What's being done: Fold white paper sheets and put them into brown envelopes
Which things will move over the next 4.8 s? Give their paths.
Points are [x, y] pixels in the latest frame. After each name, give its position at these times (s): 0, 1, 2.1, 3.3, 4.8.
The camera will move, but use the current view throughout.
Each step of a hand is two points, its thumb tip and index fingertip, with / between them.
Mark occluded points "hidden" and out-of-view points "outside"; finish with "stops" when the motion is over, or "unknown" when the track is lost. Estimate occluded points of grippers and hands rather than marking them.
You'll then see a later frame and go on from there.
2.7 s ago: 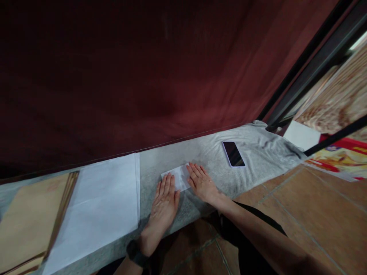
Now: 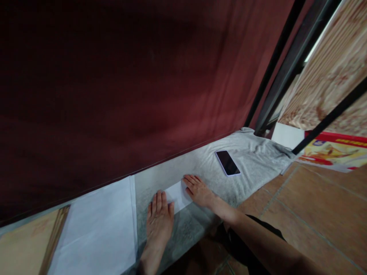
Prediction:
left hand: [170, 204]/[163, 194] [161, 208]/[166, 206] [177, 210]/[165, 196] [177, 210]/[164, 198] [184, 218]/[177, 201]
right hand: [186, 190]/[182, 181] [194, 188]/[189, 191] [177, 208]/[172, 195] [192, 190]/[192, 193] [184, 191]/[180, 183]

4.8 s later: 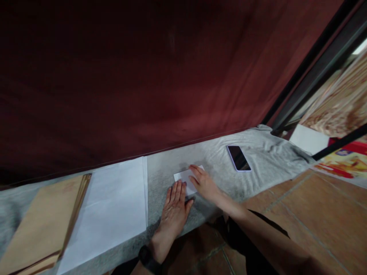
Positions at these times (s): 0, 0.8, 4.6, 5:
folded white paper sheet: [188, 181] [197, 175] [194, 173] [194, 173]
brown paper envelope: [45, 222] [45, 222] [153, 175] [156, 178]
left hand: [189, 201]/[184, 185] [189, 195]/[186, 179] [158, 189]/[152, 190] unknown
right hand: [192, 178]/[189, 169] [187, 188]/[183, 177] [180, 182]/[176, 180] [182, 177]/[181, 177]

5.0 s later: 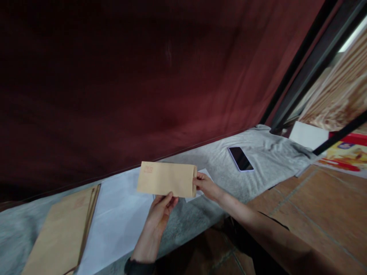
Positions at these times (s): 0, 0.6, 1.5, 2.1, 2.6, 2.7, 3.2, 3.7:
brown paper envelope: [167, 180] [172, 185] [174, 198] stops
right hand: [188, 180]/[187, 181] [192, 177]/[191, 176] [194, 193]/[188, 187] [198, 187]/[195, 187] [200, 201]/[190, 195] [199, 199]/[190, 193] [195, 190]/[189, 188] [196, 181]/[193, 179]

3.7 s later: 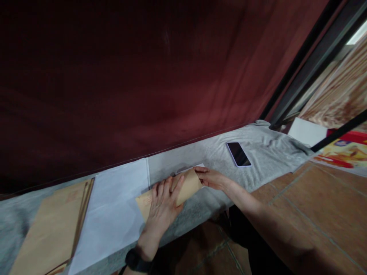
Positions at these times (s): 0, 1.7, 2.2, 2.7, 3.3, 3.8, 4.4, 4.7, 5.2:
brown paper envelope: [170, 193] [149, 196] [148, 195] [154, 191] [165, 188] [166, 187] [166, 185] [166, 185] [178, 161]
left hand: [178, 199]/[182, 177] [157, 206]/[154, 177] [157, 202]/[156, 176] [163, 197]/[162, 173] [174, 196]/[171, 173] [175, 195]/[172, 172] [177, 194]/[173, 172] [176, 194]/[174, 172] [172, 178]/[165, 172]
right hand: [192, 176]/[189, 174] [201, 166]/[201, 164] [203, 170]/[203, 170] [198, 165]/[200, 167] [189, 175]/[190, 179] [190, 175]/[189, 177] [190, 174]/[191, 171] [189, 175]/[191, 175] [194, 171]/[193, 167]

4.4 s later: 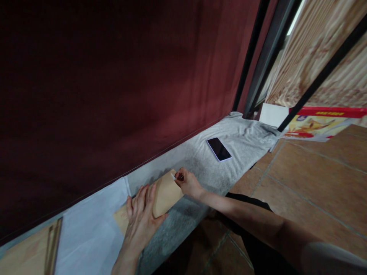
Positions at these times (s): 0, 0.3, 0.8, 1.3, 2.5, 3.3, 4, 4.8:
folded white paper sheet: [173, 176] [175, 176] [180, 179] hidden hidden hidden hidden hidden
brown paper envelope: [149, 202] [150, 202] [158, 173] [155, 183] [160, 193] [161, 191] stops
left hand: [164, 208]/[154, 186] [163, 208]/[155, 187] [155, 193]/[147, 188] [169, 200]/[165, 200] [162, 173]/[160, 164] [175, 217]/[169, 200] [163, 214]/[168, 208] [176, 224]/[174, 208]
right hand: [174, 183]/[176, 179] [174, 184]/[176, 183] [177, 179]/[177, 175] [179, 187]/[179, 183] [173, 205]/[166, 196] [180, 201]/[172, 199] [182, 202]/[176, 199] [181, 222]/[171, 210]

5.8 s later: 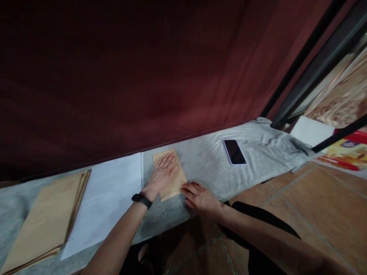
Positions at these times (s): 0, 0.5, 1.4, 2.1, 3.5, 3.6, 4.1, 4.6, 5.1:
brown paper envelope: [170, 175] [170, 172] [169, 173] [169, 173] [170, 173] [169, 172] [169, 172] [169, 170] [170, 165]
left hand: [175, 169]/[176, 158] [180, 184]/[183, 172] [182, 209]/[179, 189] [185, 213]/[180, 192] [177, 213]/[170, 197] [176, 212]/[169, 197] [168, 202]/[168, 195] [169, 187]/[161, 175] [176, 185]/[176, 181]
right hand: [186, 202]/[180, 192] [187, 200]/[181, 194] [181, 209]/[177, 190] [187, 204]/[184, 188] [188, 206]/[187, 187] [188, 206]/[187, 187] [177, 211]/[176, 191] [178, 193]/[175, 181] [180, 185]/[180, 188]

